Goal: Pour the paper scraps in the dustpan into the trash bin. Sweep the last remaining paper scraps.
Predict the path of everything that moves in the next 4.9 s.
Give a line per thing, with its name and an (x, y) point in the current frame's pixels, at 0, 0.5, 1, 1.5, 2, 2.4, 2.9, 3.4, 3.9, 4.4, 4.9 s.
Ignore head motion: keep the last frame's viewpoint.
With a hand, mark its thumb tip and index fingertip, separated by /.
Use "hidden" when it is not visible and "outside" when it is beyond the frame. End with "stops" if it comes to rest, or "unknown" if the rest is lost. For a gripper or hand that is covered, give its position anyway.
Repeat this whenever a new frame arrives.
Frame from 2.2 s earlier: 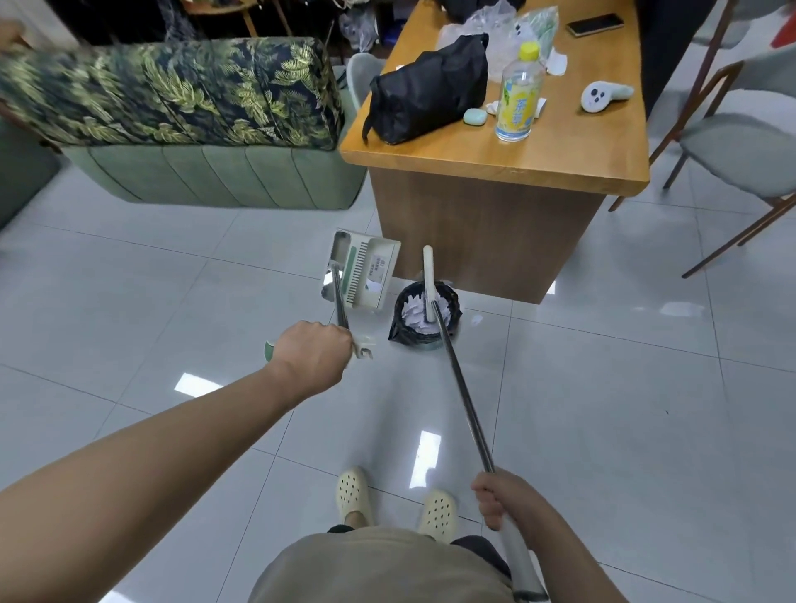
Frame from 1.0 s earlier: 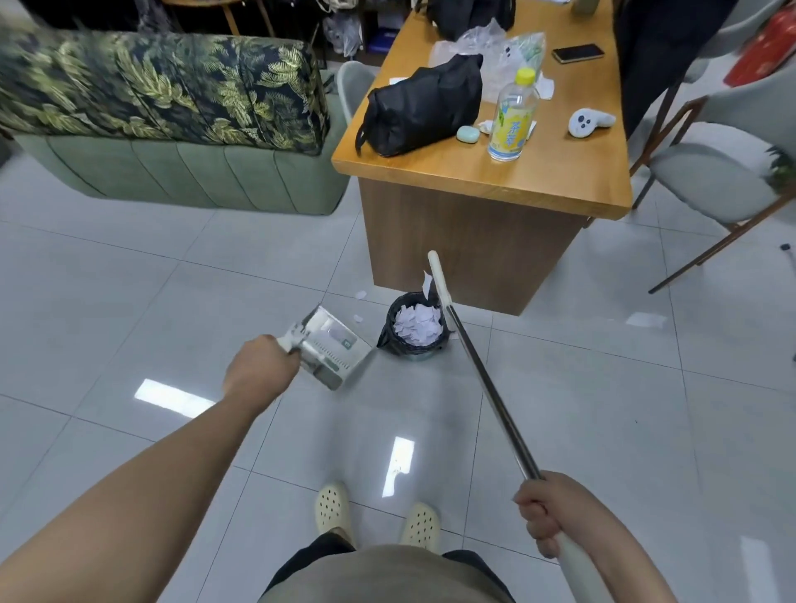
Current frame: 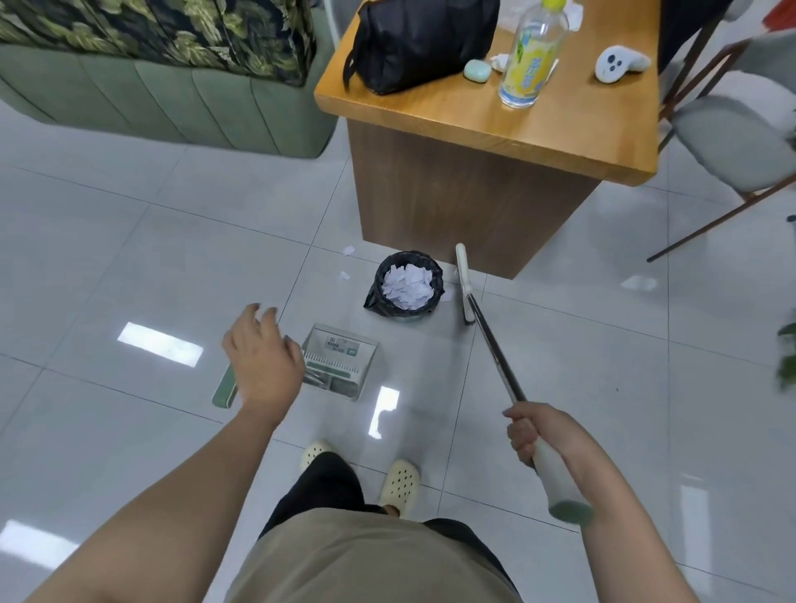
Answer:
long-handled dustpan: (336, 362) (336, 362) (336, 362) (336, 362) (336, 362) (336, 362) (336, 362) (336, 362) (331, 358) (338, 354) (360, 331)
broom with metal handle: (502, 366) (504, 290) (497, 298) (487, 309) (499, 308) (493, 303) (455, 306) (448, 286) (425, 307) (398, 266) (390, 306)
small trash bin with black liner: (407, 285) (407, 285) (407, 285) (405, 282) (408, 319) (418, 383) stops
white paper scraps: (348, 251) (348, 251) (348, 251) (348, 251) (348, 251) (348, 251) (380, 267) (341, 267) (341, 267) (341, 267) (320, 266)
left hand: (286, 344)/(271, 320) (382, 323)/(370, 322) (393, 307)/(392, 314) (396, 307)/(395, 311) (396, 343)/(398, 345) (404, 413)/(403, 412) (335, 411)/(325, 407) (236, 437)/(231, 433) (283, 339)/(255, 336) (283, 334)/(276, 326) (291, 272)/(289, 274)
right hand: (501, 420)/(514, 418) (512, 315)/(511, 316) (489, 303)/(492, 302) (480, 317)/(485, 317) (500, 308)/(488, 315) (500, 302)/(497, 311) (433, 304)/(432, 298) (434, 278)/(430, 292) (427, 292)/(431, 295) (410, 286)/(412, 286) (413, 327)/(418, 329)

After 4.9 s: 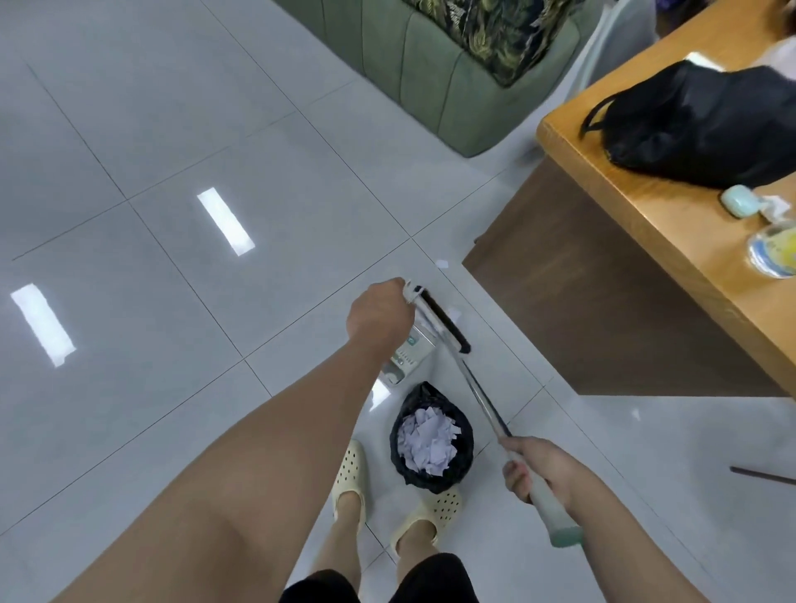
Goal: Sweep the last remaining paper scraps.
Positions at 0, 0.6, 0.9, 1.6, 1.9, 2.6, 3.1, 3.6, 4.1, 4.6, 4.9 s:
long-handled dustpan: (408, 354) (414, 335) (409, 337) (386, 336) (379, 342) (367, 312) (361, 345) (406, 431) (449, 421) (362, 455) (244, 591)
broom with metal handle: (485, 404) (504, 316) (476, 344) (546, 419) (563, 478) outside outside outside outside outside outside
white paper scraps: (435, 307) (411, 289) (423, 290) hidden hidden (384, 481) outside outside outside hidden hidden
left hand: (408, 303)/(404, 301) (405, 298)/(402, 297) (406, 288)/(403, 293) (355, 380)/(364, 436) (378, 446)/(381, 462) outside outside outside outside outside outside
right hand: (497, 448)/(504, 456) (509, 339)/(513, 350) (485, 382)/(486, 393) (588, 479)/(615, 530) (627, 592)/(589, 539) outside outside outside outside outside outside

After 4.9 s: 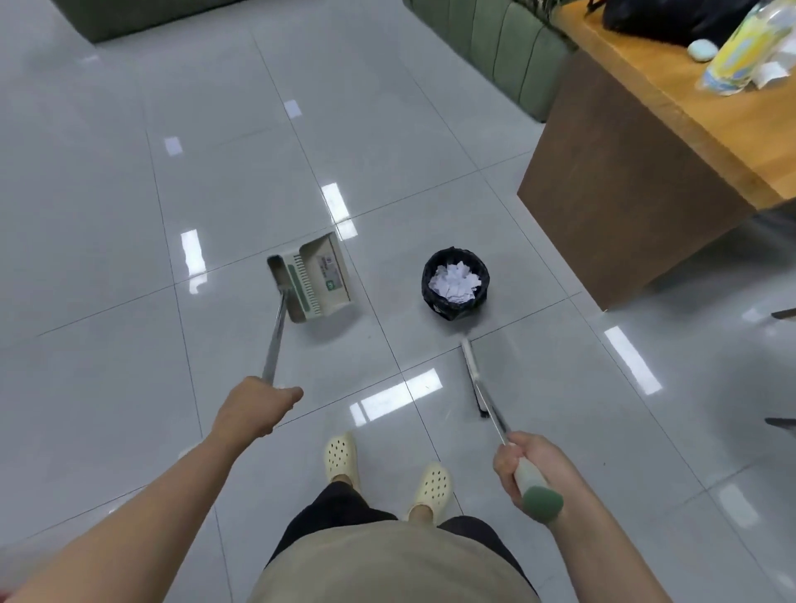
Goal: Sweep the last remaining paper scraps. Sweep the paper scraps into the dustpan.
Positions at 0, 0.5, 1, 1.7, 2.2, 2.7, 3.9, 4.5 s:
long-handled dustpan: (308, 279) (276, 346) (270, 325) (273, 236) (395, 168) (455, 196) (384, 234) (396, 188)
broom with metal handle: (495, 419) (418, 398) (378, 385) (421, 393) (476, 429) (511, 402) (511, 321) (439, 246)
left hand: (295, 395)/(280, 406) (267, 386)/(255, 392) (252, 331)/(257, 335) (254, 282)/(238, 292) (296, 310)/(283, 283) (330, 327)/(322, 285) (380, 261)/(375, 276) (398, 214)/(412, 230)
right hand: (502, 437)/(515, 445) (388, 415)/(382, 423) (349, 398)/(350, 403) (386, 392)/(381, 400) (453, 442)/(463, 434) (512, 409)/(521, 412) (497, 295)/(515, 301) (414, 196)/(413, 194)

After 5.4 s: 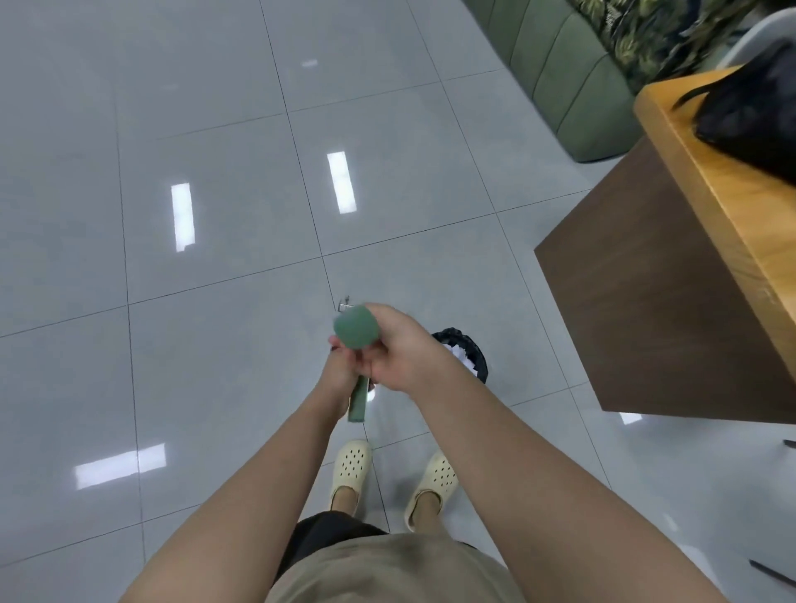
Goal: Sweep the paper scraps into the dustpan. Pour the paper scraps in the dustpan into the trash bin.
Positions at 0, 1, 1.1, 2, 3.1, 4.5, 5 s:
long-handled dustpan: (359, 395) (373, 348) (373, 348) (373, 348) (373, 348) (410, 405) (509, 510)
broom with metal handle: (357, 329) (309, 310) (309, 310) (309, 310) (309, 310) (474, 318) (606, 466)
small trash bin with black liner: (461, 356) (461, 356) (461, 356) (482, 334) (473, 259) (651, 492) outside
left hand: (369, 347)/(373, 358) (426, 368)/(414, 344) (421, 361)/(409, 342) (443, 300)/(440, 301) (368, 321)/(355, 327) (484, 392)/(475, 392) outside
right hand: (345, 321)/(343, 322) (483, 394)/(490, 387) (482, 390)/(490, 393) (522, 358)/(517, 358) (516, 311)/(499, 308) (663, 595)/(657, 568) outside

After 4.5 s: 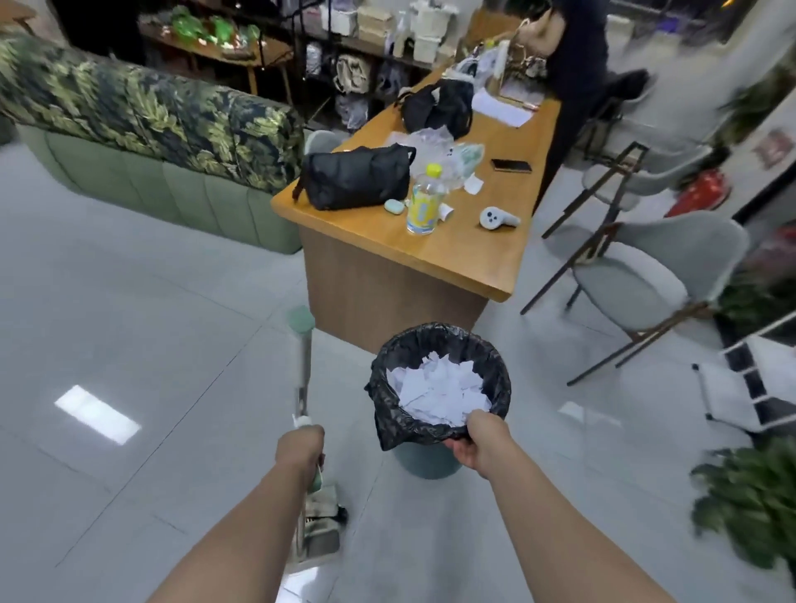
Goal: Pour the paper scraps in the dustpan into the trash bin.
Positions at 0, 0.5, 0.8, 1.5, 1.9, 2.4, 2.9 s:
long-handled dustpan: (317, 522) (448, 507) (536, 514) (716, 594) outside outside outside
broom with metal handle: (302, 404) (456, 409) (570, 441) outside outside (763, 520) (763, 520)
small trash bin with black liner: (439, 393) (668, 480) outside outside outside outside outside
left hand: (318, 436)/(315, 444) (533, 450)/(523, 460) (681, 482)/(663, 493) outside outside outside outside
right hand: (467, 433)/(455, 423) (708, 536)/(692, 515) outside outside outside outside outside

